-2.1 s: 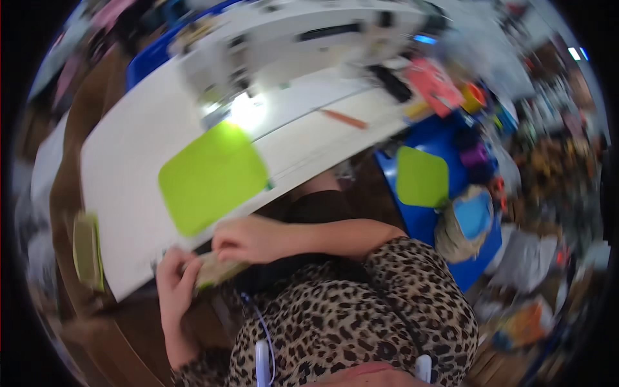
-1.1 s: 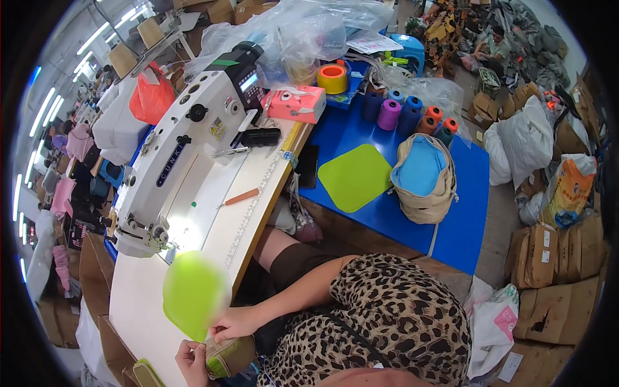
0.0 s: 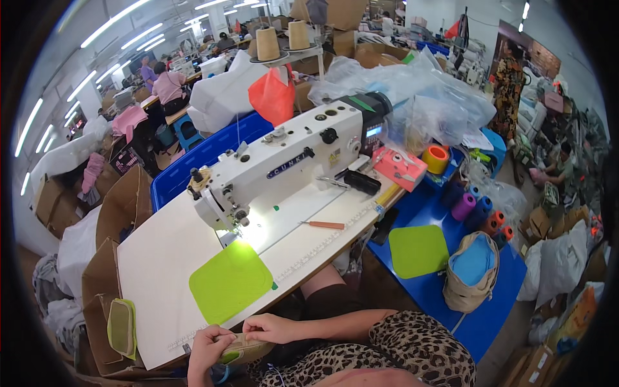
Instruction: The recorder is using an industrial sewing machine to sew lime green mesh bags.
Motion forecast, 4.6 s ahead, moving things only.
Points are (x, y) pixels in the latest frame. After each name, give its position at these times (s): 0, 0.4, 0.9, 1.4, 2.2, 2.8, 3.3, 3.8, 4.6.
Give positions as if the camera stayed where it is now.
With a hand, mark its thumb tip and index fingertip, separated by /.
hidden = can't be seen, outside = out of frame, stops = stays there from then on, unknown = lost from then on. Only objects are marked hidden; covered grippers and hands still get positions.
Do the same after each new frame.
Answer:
lime green mesh pouch with beige trim: (243, 350) (245, 350) (246, 348) (246, 349) (240, 348) (244, 351) (255, 348) (216, 357) (207, 365)
left hand: (232, 338)/(232, 336) (235, 338)/(235, 339) (239, 340)/(238, 341) (238, 342)/(238, 343) (221, 339)/(217, 342) (236, 346)/(234, 345) (244, 339)/(245, 338) (214, 352)/(216, 350) (199, 365)/(204, 362)
right hand: (248, 339)/(249, 336) (251, 338)/(250, 337) (253, 340)/(252, 337) (252, 340)/(251, 337) (242, 344)/(238, 337) (255, 344)/(251, 340) (264, 332)/(267, 329) (241, 333)/(240, 332) (223, 342)/(222, 342)

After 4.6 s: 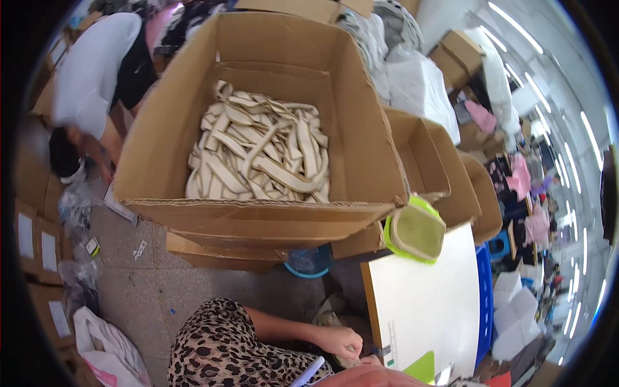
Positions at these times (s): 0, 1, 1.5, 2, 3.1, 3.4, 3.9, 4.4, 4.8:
lime green mesh pouch with beige trim: (339, 334) outside outside outside (411, 384) stops
left hand: (355, 359)/(353, 356) outside outside outside outside/(425, 385) (418, 384)/(418, 381) stops
right hand: (358, 363)/(358, 361) outside outside outside outside outside stops

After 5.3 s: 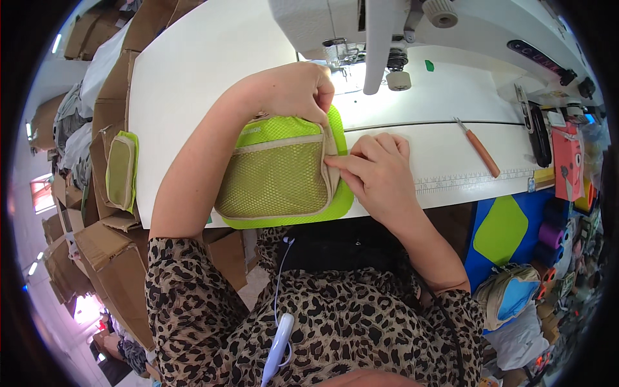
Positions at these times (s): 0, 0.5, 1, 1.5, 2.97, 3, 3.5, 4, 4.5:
lime green mesh pouch with beige trim: (276, 172) (274, 171) (274, 172) (276, 168) (258, 175) (258, 175) (267, 172) stops
left hand: (319, 123)/(312, 112) (318, 124)/(309, 114) (320, 129)/(312, 118) (323, 127)/(317, 113) (322, 214)/(321, 139) (322, 215)/(321, 138) (325, 134)/(323, 113) (316, 129)/(312, 124) (321, 125)/(318, 120)
right hand: (342, 172)/(335, 162) (339, 171)/(333, 163) (340, 173)/(332, 163) (343, 175)/(330, 160) (346, 199)/(331, 163) (345, 200)/(331, 164) stops

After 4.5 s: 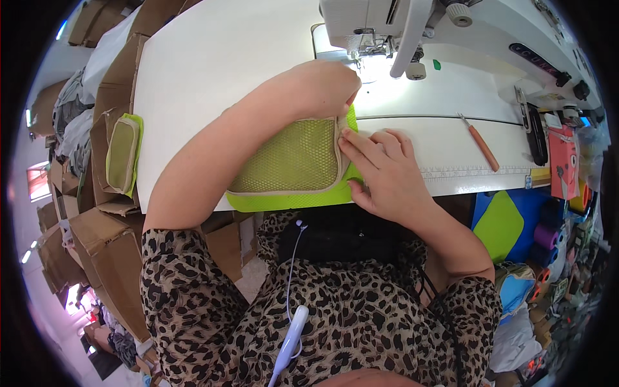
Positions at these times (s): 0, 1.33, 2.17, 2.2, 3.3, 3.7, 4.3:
lime green mesh pouch with beige trim: (288, 150) (277, 144) (281, 117) (282, 111) (287, 97) (287, 95) (269, 92)
lime green rounded fabric panel: (294, 159) (300, 154) (301, 126) (301, 120) (306, 117) (306, 120) (294, 134)
left hand: (339, 107)/(336, 103) (335, 192)/(341, 131) (333, 160)/(347, 107) (333, 154)/(347, 102) (337, 140)/(347, 98) (334, 143)/(345, 98) (323, 142)/(338, 95)
right hand: (358, 183)/(350, 143) (350, 201)/(348, 138) (369, 135)/(356, 117) (370, 130)/(357, 111) (378, 132)/(371, 123) (373, 130)/(376, 125) (373, 130)/(373, 126)

